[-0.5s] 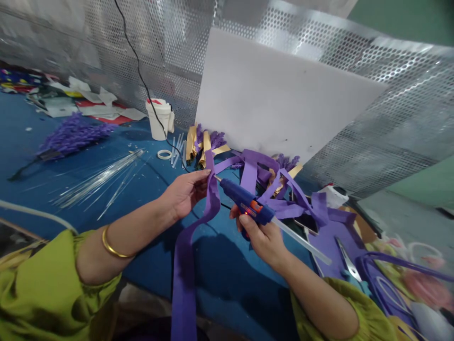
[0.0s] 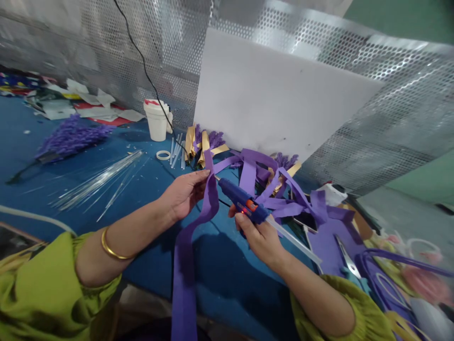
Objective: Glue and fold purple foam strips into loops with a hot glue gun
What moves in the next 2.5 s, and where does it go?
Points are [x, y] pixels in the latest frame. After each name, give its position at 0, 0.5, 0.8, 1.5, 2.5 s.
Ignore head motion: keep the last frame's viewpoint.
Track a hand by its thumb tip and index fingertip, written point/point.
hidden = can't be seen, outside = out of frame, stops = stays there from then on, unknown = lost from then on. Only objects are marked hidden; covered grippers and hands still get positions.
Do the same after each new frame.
left hand: [210, 175]/[213, 176] [210, 173]/[211, 175] [209, 172]/[210, 173] [208, 170]/[208, 172] [205, 168]/[206, 168]
right hand: [234, 212]/[230, 215] [233, 212]/[233, 219] [232, 212]/[236, 223] [232, 214]/[237, 226] [229, 215]/[236, 228]

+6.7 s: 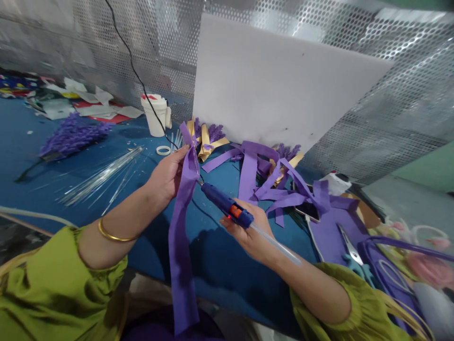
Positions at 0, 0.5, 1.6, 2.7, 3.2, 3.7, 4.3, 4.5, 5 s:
blue hot glue gun: [228, 207] [227, 193] [235, 211] stops
long purple foam strip: [177, 227] [184, 224] [248, 198] [254, 192] [251, 194] [250, 195] [247, 196] [244, 197] [243, 197]
left hand: [192, 149]/[194, 147] [194, 150]/[197, 148] [209, 158]/[202, 156] [220, 170]/[220, 170] [219, 172]/[218, 175] [220, 173]/[222, 173] [230, 181]/[227, 178] [230, 182]/[225, 183] [232, 184]/[231, 185]
right hand: [220, 215]/[235, 225] [231, 203]/[232, 199] [241, 195]/[240, 175] [246, 190]/[255, 200] [248, 191]/[256, 204] [248, 191]/[255, 205] [244, 193]/[253, 206] [243, 194]/[253, 208] [242, 196]/[251, 209]

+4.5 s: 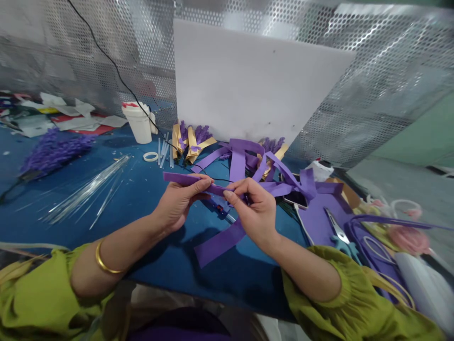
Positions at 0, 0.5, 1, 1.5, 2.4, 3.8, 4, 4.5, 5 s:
left hand: [213, 179]/[210, 181] [215, 181]/[215, 182] [213, 181]/[211, 183] [217, 186]/[215, 185] [213, 179]/[210, 182] [187, 157]/[190, 160] [182, 158]/[186, 159] [180, 156]/[190, 159] [180, 161]/[182, 162]
right hand: [227, 190]/[237, 202] [226, 192]/[236, 203] [226, 192]/[230, 201] [224, 194]/[228, 201] [226, 191]/[230, 200] [234, 185]/[237, 195] [234, 184]/[238, 194] [233, 185]/[237, 193] [233, 186]/[234, 195]

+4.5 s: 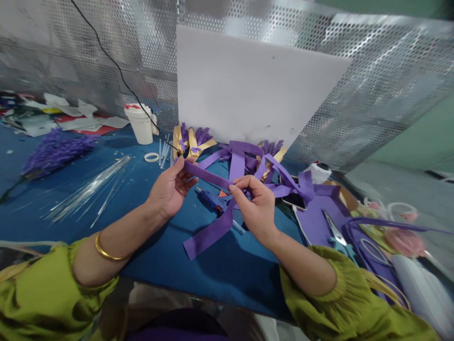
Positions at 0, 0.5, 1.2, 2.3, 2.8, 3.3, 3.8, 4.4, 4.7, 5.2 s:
left hand: [180, 157]/[190, 159] [180, 162]/[183, 163] [196, 166]/[197, 166] unknown

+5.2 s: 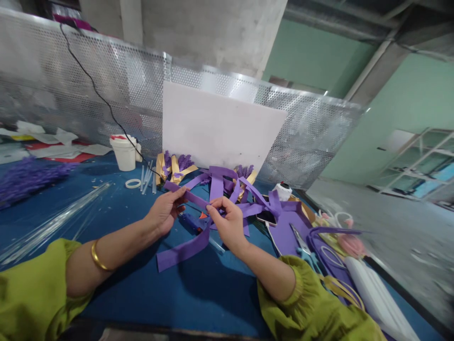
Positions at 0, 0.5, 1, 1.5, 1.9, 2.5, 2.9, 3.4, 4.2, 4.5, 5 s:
left hand: [189, 188]/[187, 190] [180, 184]/[182, 184] [175, 182]/[179, 183] [173, 181]/[178, 182] [202, 203]/[199, 203] [200, 201]/[196, 204] [196, 195]/[192, 197] [178, 186]/[182, 188] unknown

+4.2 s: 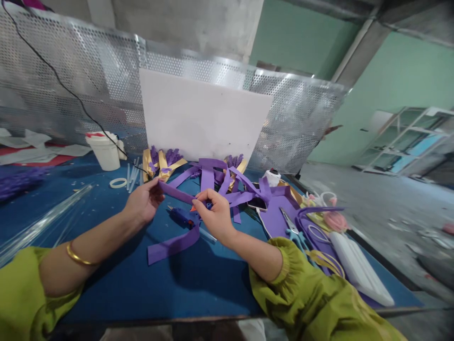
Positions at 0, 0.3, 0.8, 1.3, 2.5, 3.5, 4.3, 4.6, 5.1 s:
blue hot glue gun: [182, 218] [182, 218] [182, 218] [182, 218] [182, 218] hidden [200, 215] [202, 203] [205, 188]
long purple foam strip: [193, 201] [193, 201] [193, 200] [192, 200] [191, 200] [174, 212] [183, 216] [189, 210] [196, 213]
right hand: [196, 200]/[197, 207] [195, 200]/[198, 207] [196, 199]/[199, 205] [196, 198]/[198, 206] [196, 198]/[198, 206] [179, 221]/[180, 220] [201, 215]/[188, 208] [203, 205]/[197, 199] [189, 202]/[196, 196]

